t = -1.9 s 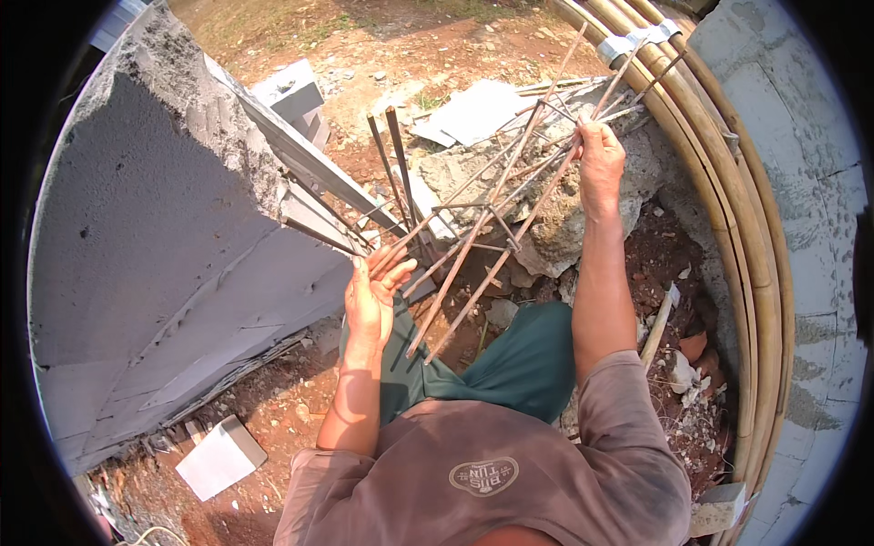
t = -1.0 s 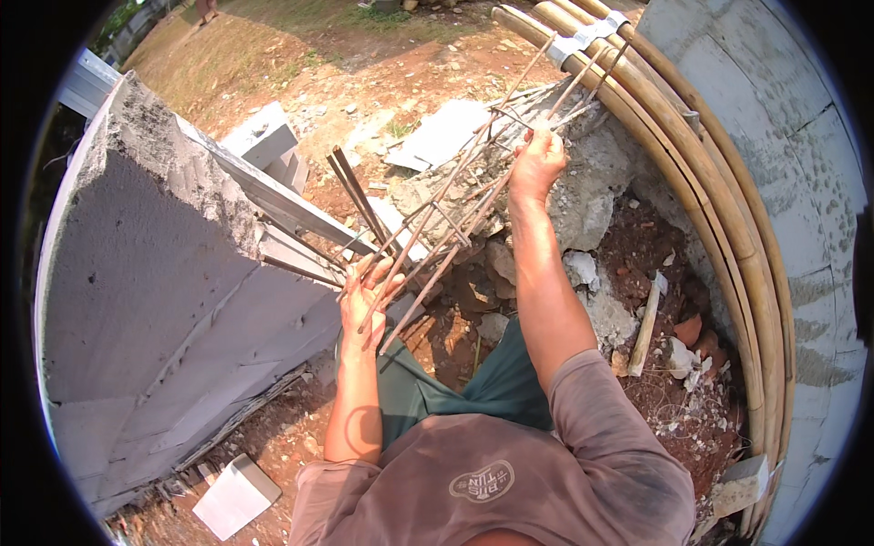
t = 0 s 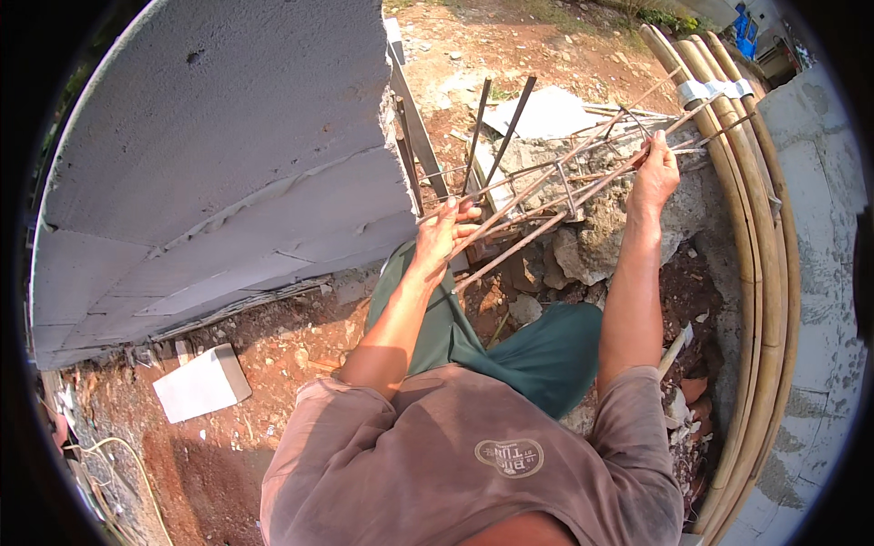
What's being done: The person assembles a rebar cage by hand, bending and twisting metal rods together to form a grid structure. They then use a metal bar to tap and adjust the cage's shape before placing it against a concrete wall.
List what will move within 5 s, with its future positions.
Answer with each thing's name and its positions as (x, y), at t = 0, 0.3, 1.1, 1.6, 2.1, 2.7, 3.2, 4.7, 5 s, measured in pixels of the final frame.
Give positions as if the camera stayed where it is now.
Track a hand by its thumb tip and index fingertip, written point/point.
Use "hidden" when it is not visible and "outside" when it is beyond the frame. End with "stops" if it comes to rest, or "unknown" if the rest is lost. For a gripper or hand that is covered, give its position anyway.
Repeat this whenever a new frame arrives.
rusty rebar cage: (584, 169) (598, 175) (585, 176) (557, 203) (575, 188) (537, 187) (551, 170) (585, 197) (579, 177)
left hand: (451, 198)/(466, 204) (463, 196)/(475, 187) (444, 202)/(457, 193) (407, 264)/(415, 248) (433, 218)/(443, 204) (407, 236)/(418, 231) (458, 245)/(457, 226) (511, 197)/(508, 149) (376, 252)/(374, 236)
right hand: (660, 133)/(647, 142) (679, 140)/(664, 146) (663, 135)/(651, 147) (623, 157)/(616, 171) (639, 153)/(636, 159) (591, 155)/(594, 162) (625, 136)/(622, 143) (535, 172)/(553, 142) (538, 165)/(554, 154)

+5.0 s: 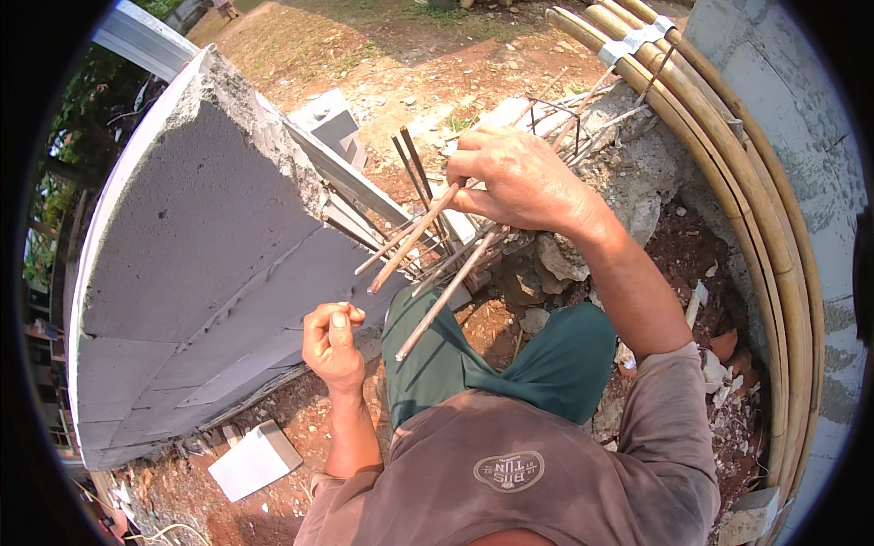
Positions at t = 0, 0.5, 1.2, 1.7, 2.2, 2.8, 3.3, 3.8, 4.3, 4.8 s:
rusty rebar cage: (498, 191) (515, 164) (510, 171) (507, 177) (522, 176) (519, 177) (518, 178) (519, 173) (538, 122) (527, 122)
left hand: (351, 309)/(348, 296) (382, 260)/(388, 235) (380, 251)/(390, 237) (384, 261)/(401, 250) (412, 270)/(426, 256) (436, 262)/(432, 246) (416, 276)/(417, 261) (428, 239)/(425, 227) (446, 142)/(403, 120) (426, 124)/(414, 117)
right hand: (456, 196)/(469, 180) (449, 203)/(462, 193) (460, 225)/(466, 215) (459, 245)/(469, 230) (482, 239)/(496, 217) (491, 202)/(509, 188) (468, 247)/(487, 233) (488, 183)/(492, 166) (527, 63)/(526, 58) (513, 58)/(515, 49)

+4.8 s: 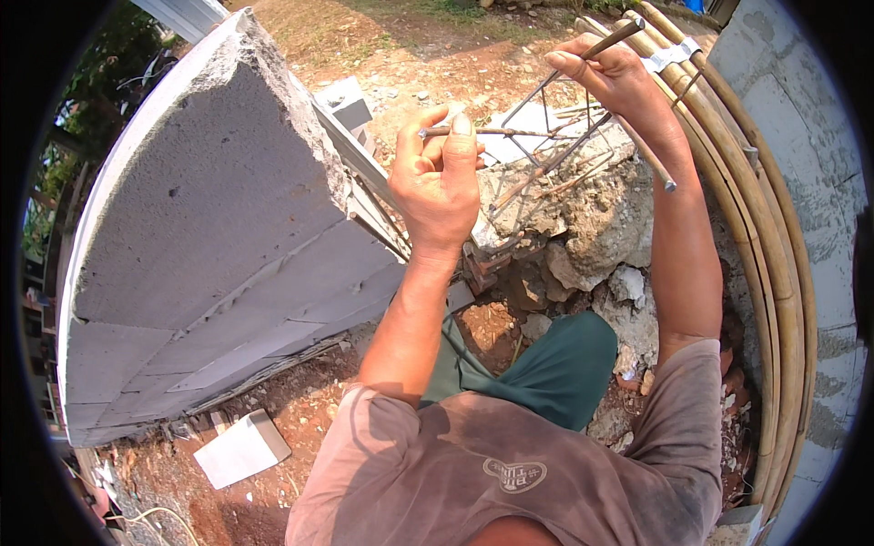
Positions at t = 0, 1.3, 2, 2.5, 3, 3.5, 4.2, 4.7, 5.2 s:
rusty rebar cage: (563, 132) (540, 153) (524, 160) (506, 167) (503, 166) (509, 164) (560, 115) (543, 113) (522, 147)
left hand: (463, 123)/(448, 114) (393, 175)/(422, 164) (388, 204)/(417, 183) (399, 201)/(413, 177) (394, 198)/(419, 173) (387, 215)/(427, 191) (447, 217)/(411, 121) (464, 261)/(429, 193) (455, 290)/(419, 222)
right hand: (553, 66)/(553, 57) (511, 102)/(522, 87) (505, 117)/(505, 108) (483, 104)/(492, 102) (475, 105)/(488, 103) (465, 125)/(477, 118) (454, 162)/(469, 139) (481, 147)/(491, 143) (543, 125)/(544, 144)

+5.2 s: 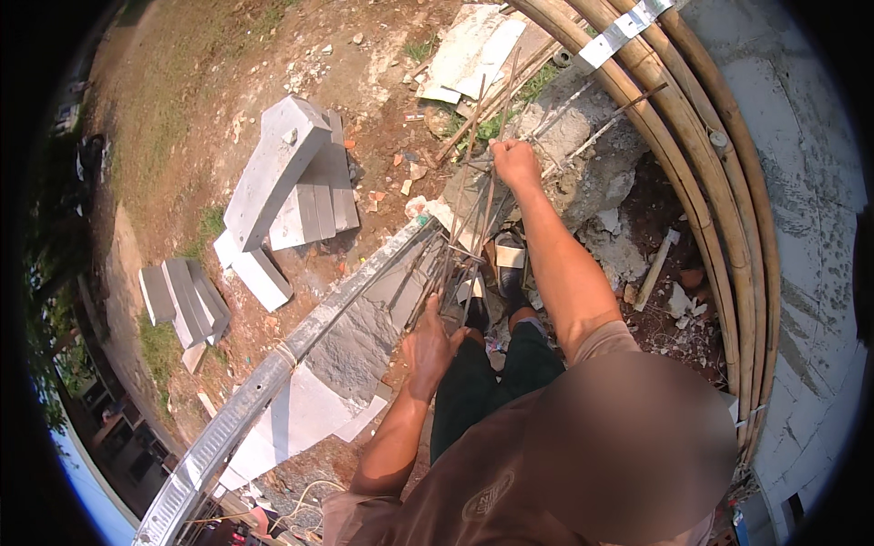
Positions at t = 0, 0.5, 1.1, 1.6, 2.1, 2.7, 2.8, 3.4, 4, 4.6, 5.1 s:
rusty rebar cage: (481, 191) (506, 189) (505, 205) (507, 212) (510, 222) (489, 235) (493, 228) (482, 211) (500, 216) stops
left hand: (465, 333)/(431, 299) (430, 316)/(430, 311) (433, 320)/(432, 315) (453, 336)/(465, 342) (450, 329)/(467, 326) (452, 327)/(469, 326) (452, 330)/(470, 330) (458, 328)/(475, 324) (445, 327)/(463, 323) (456, 299)/(468, 298) (435, 286)/(446, 280)
right hand: (494, 144)/(500, 151) (533, 176)/(530, 195) (547, 186)/(552, 209) (549, 184)/(549, 202) (554, 184)/(554, 201) (500, 191)/(504, 174) (517, 179)/(523, 157) (502, 162)/(509, 142) (518, 197)/(534, 196) (538, 172)/(559, 173) (537, 173)/(559, 173)

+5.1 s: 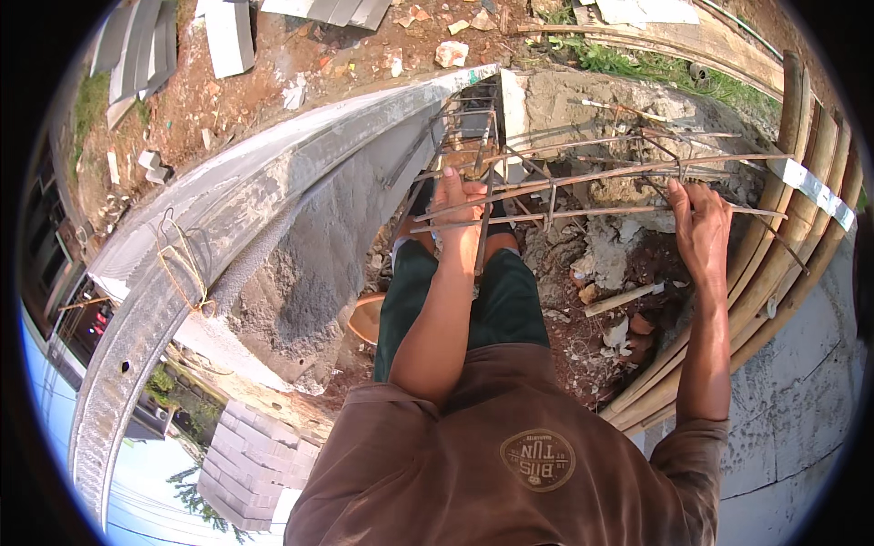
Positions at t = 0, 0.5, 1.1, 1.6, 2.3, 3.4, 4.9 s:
rusty rebar cage: (601, 175) (600, 180) (605, 182) (600, 174) (594, 165) (602, 158) (660, 161)
left hand: (448, 168)/(462, 167) (454, 160)/(476, 164) (458, 158)/(481, 168) (465, 146)/(481, 160) (465, 141)/(479, 138) (445, 204)/(450, 193) (482, 150)/(468, 148)
right hand: (675, 185)/(683, 202) (672, 174)/(682, 201) (678, 179)/(691, 203) (671, 179)/(685, 203) (659, 170)/(673, 203) (656, 161)/(665, 194) (731, 196)/(712, 198)

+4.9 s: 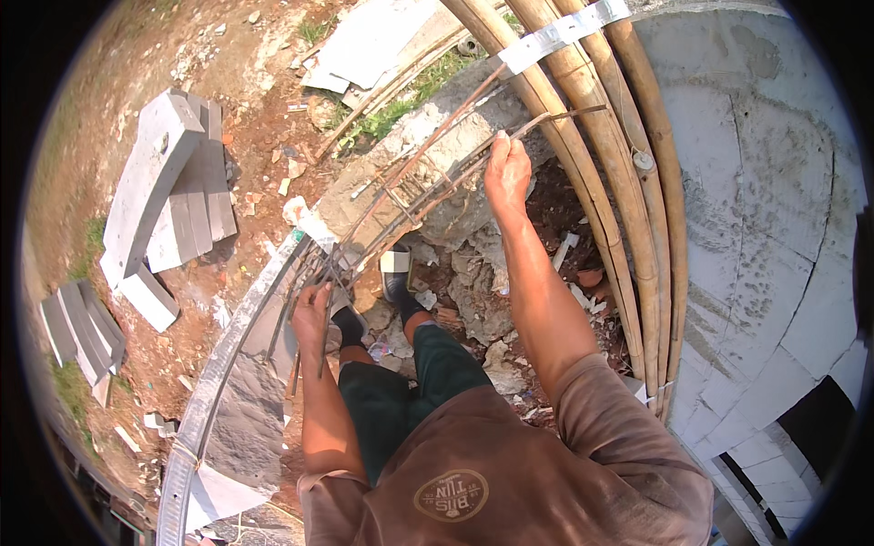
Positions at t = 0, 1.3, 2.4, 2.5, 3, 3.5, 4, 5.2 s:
rusty rebar cage: (430, 177) (392, 220) (388, 225) (389, 222) (390, 219) (391, 216) (390, 214) (421, 173)
left hand: (326, 286)/(321, 290) (298, 297)/(302, 294) (309, 306)/(310, 300) (319, 333)/(319, 327) (295, 345)/(315, 338) (288, 330)/(305, 322) (326, 331)/(309, 332) (386, 341)/(375, 333)
right hand: (501, 136)/(497, 152) (356, 237)/(365, 224) (351, 241)/(356, 227) (352, 241)/(358, 228) (353, 235)/(361, 223) (353, 229)/(361, 216) (353, 232)/(361, 218) (512, 347)/(518, 341)

